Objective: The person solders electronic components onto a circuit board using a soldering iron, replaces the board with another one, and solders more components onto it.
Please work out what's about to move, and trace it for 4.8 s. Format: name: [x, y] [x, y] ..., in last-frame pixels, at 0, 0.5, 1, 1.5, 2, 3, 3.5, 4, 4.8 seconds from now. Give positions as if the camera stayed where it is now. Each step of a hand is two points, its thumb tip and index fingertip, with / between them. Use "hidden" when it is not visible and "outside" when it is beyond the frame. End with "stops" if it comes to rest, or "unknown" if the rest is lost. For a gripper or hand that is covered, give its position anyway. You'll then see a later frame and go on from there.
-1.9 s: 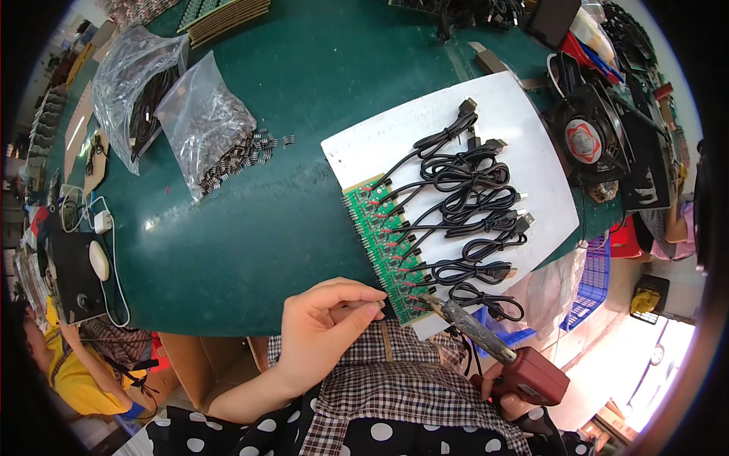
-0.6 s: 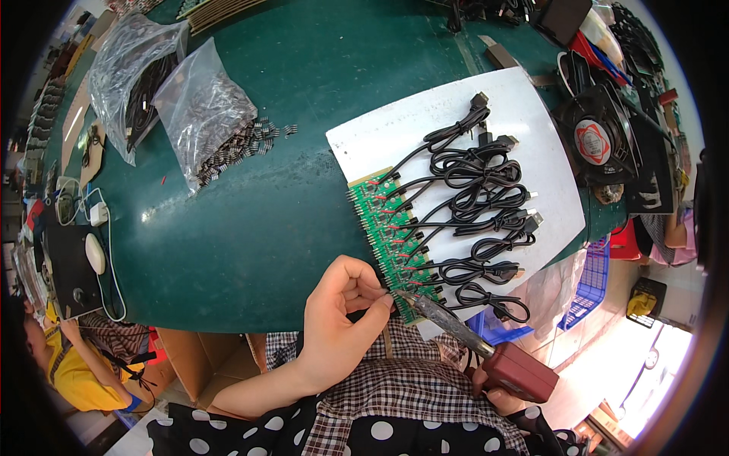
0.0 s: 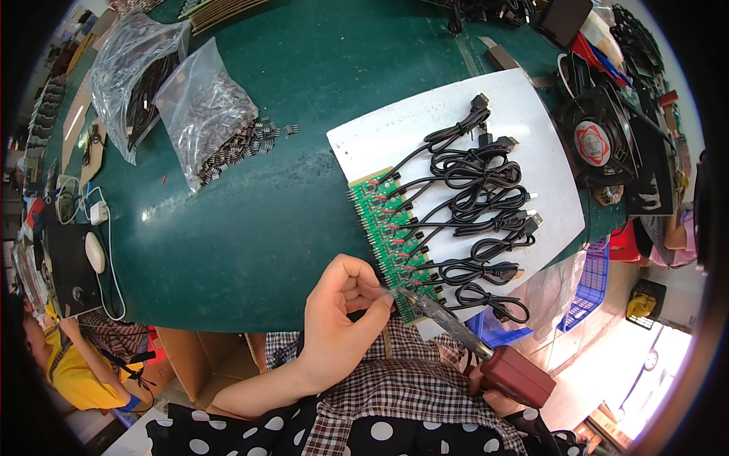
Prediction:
small black pin component: hidden hidden hidden hidden [274, 148] [391, 315] [393, 303] stops
right hand: [467, 401]/[488, 356] [469, 409]/[490, 363] [468, 404]/[487, 360] [500, 394]/[487, 363] [498, 397]/[488, 363] [484, 405]/[483, 373] [480, 403]/[481, 375] [478, 407]/[489, 361] [467, 404]/[486, 362]

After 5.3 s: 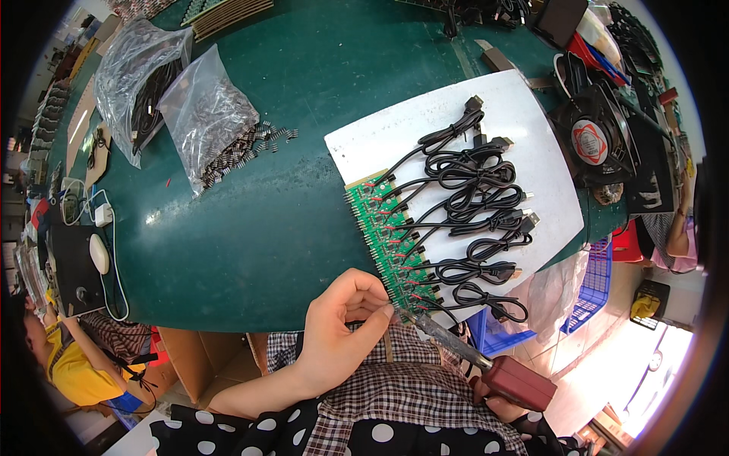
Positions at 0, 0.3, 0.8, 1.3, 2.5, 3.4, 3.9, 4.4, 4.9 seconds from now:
red soldering gun: [498, 370] [500, 369] [506, 366] [513, 361] [505, 369] [503, 370] [498, 371] stops
small black pin component: hidden hidden hidden [279, 146] [400, 318] stops
left hand: [389, 311]/[382, 298] [392, 311]/[385, 298] [359, 285]/[354, 270] [273, 153]/[268, 143] [395, 321]/[382, 311] [397, 322]/[379, 316] [396, 322]/[379, 314] [394, 321]/[377, 314] [393, 317]/[380, 309]

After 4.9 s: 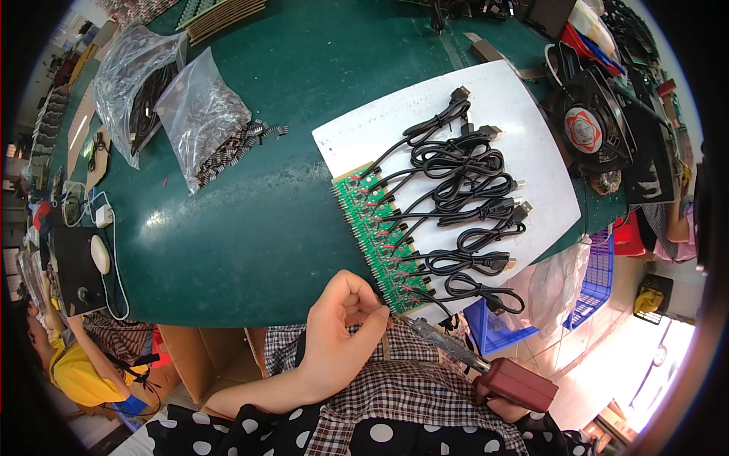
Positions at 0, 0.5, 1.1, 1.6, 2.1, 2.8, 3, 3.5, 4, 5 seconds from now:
red soldering gun: [497, 372] [547, 357] [592, 321] [594, 312] [569, 231] [592, 309] [589, 317] [591, 319] [608, 333] [618, 357]
narrow green circuit board with USB cables: [380, 239] [381, 249] [175, 393] hidden hidden hidden hidden hidden hidden hidden
wide green circuit board with many USB cables: outside outside outside outside outside outside outside hidden [439, 234] [533, 102]
left hand: [385, 310]/[371, 302] [380, 272]/[352, 216] [175, 413]/[130, 352] [205, 251]/[193, 191] outside outside outside unknown
right hand: [476, 406]/[494, 364] [534, 400]/[518, 358] [580, 354]/[572, 322] [580, 347]/[591, 305] [554, 333]/[547, 315] [574, 341]/[590, 312] [570, 345]/[585, 315] [581, 346]/[586, 316] [593, 365]/[597, 331] [600, 388]/[600, 356]

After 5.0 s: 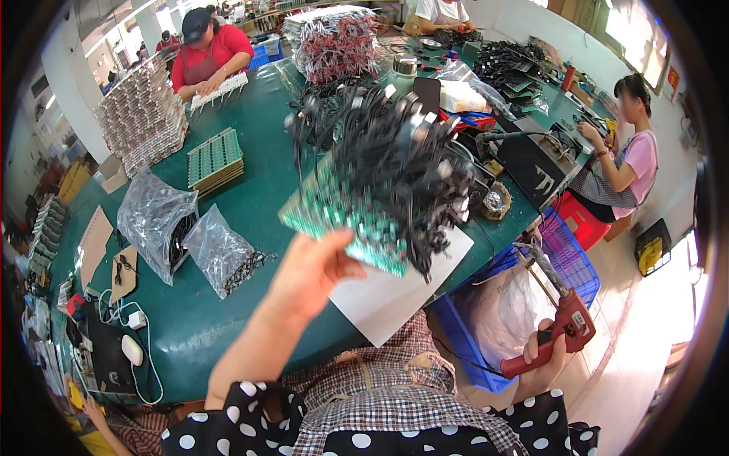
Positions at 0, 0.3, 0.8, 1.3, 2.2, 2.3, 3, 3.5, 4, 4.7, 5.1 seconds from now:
red soldering gun: [568, 306] [562, 306] [552, 317] [544, 312] [545, 315] [540, 313] [487, 288] [520, 274] [524, 279] [526, 286] [520, 293]
wide green circuit board with many USB cables: [359, 211] [350, 291] [358, 287] [364, 297] [352, 293] [356, 292] [370, 294] [370, 296] [365, 294] [358, 303] [358, 299]
left hand: [344, 237]/[356, 229] [331, 317]/[333, 307] [347, 313]/[343, 302] [357, 319]/[353, 313] [376, 353]/[384, 334] [382, 359]/[405, 338] [374, 344]/[406, 323] [410, 335]/[417, 320] [407, 338]/[411, 322] [371, 349]/[360, 326] [373, 350]/[366, 329]
right hand: [566, 334]/[553, 316] [558, 336]/[546, 317] [552, 349]/[538, 331] [540, 346]/[531, 322] [546, 344]/[527, 332] [542, 344]/[523, 331] [495, 306]/[475, 298] [525, 297]/[510, 289] [530, 300]/[515, 292] [539, 313]/[511, 302] [533, 325]/[506, 313]

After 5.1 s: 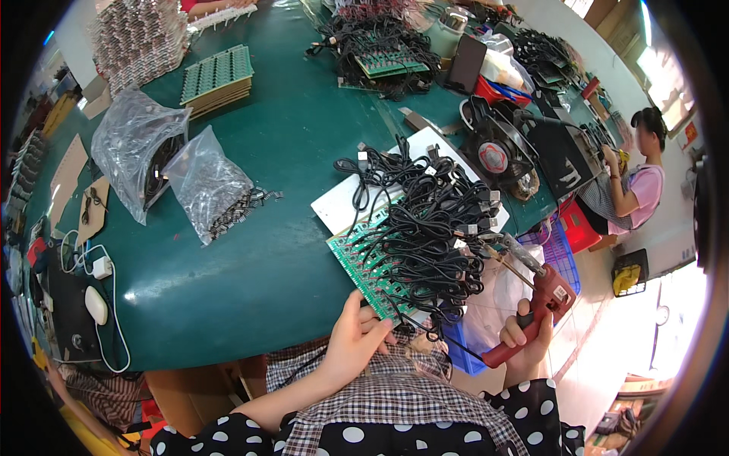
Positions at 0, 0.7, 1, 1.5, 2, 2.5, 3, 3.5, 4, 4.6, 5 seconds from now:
red soldering gun: [546, 280] [538, 287] [500, 271] [550, 276] [571, 292] [492, 269] [465, 252] [586, 307] [452, 321] [456, 330] [455, 334]
small black pin component: hidden hidden hidden hidden hidden [242, 216] [293, 256] [334, 269] stops
left hand: [388, 322]/[379, 295] [385, 364]/[399, 334] [411, 335]/[431, 314] [442, 322]/[448, 305] [451, 374]/[449, 368] [239, 224]/[236, 217] [289, 255]/[291, 250] [329, 271]/[328, 256] [335, 273]/[322, 253] [336, 276]/[324, 262] [336, 274]/[324, 264]
right hand: [554, 315]/[528, 299] [542, 317]/[517, 300] [508, 299]/[487, 280] [557, 308]/[541, 283] [573, 313]/[566, 291] [494, 317]/[471, 281] [463, 301]/[441, 257] [553, 349]/[557, 317] [434, 361]/[433, 333] [436, 369]/[439, 346] [437, 378]/[440, 347]

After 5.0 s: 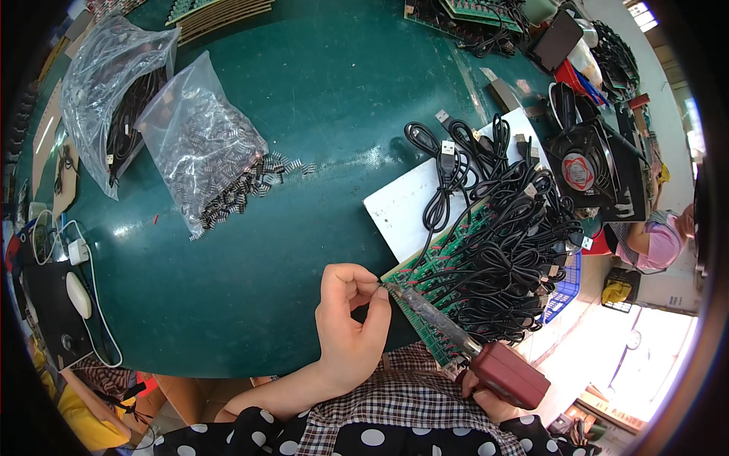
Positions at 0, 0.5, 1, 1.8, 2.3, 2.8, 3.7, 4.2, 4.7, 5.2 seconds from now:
red soldering gun: [486, 358] [488, 359] [487, 360] [613, 353] hidden hidden [508, 348] [498, 350] stops
small black pin component: hidden hidden hidden hidden [270, 166] [315, 259] [385, 307] [386, 296] stops
left hand: [379, 289]/[368, 279] [381, 289]/[368, 279] [381, 289]/[368, 279] [260, 192]/[252, 175] [261, 175]/[260, 171] [308, 267]/[311, 259] [379, 313]/[377, 303] [383, 303]/[371, 290] stops
right hand: [459, 401]/[468, 367] [459, 400]/[476, 359] [460, 402]/[475, 361] [591, 379]/[594, 338] unknown

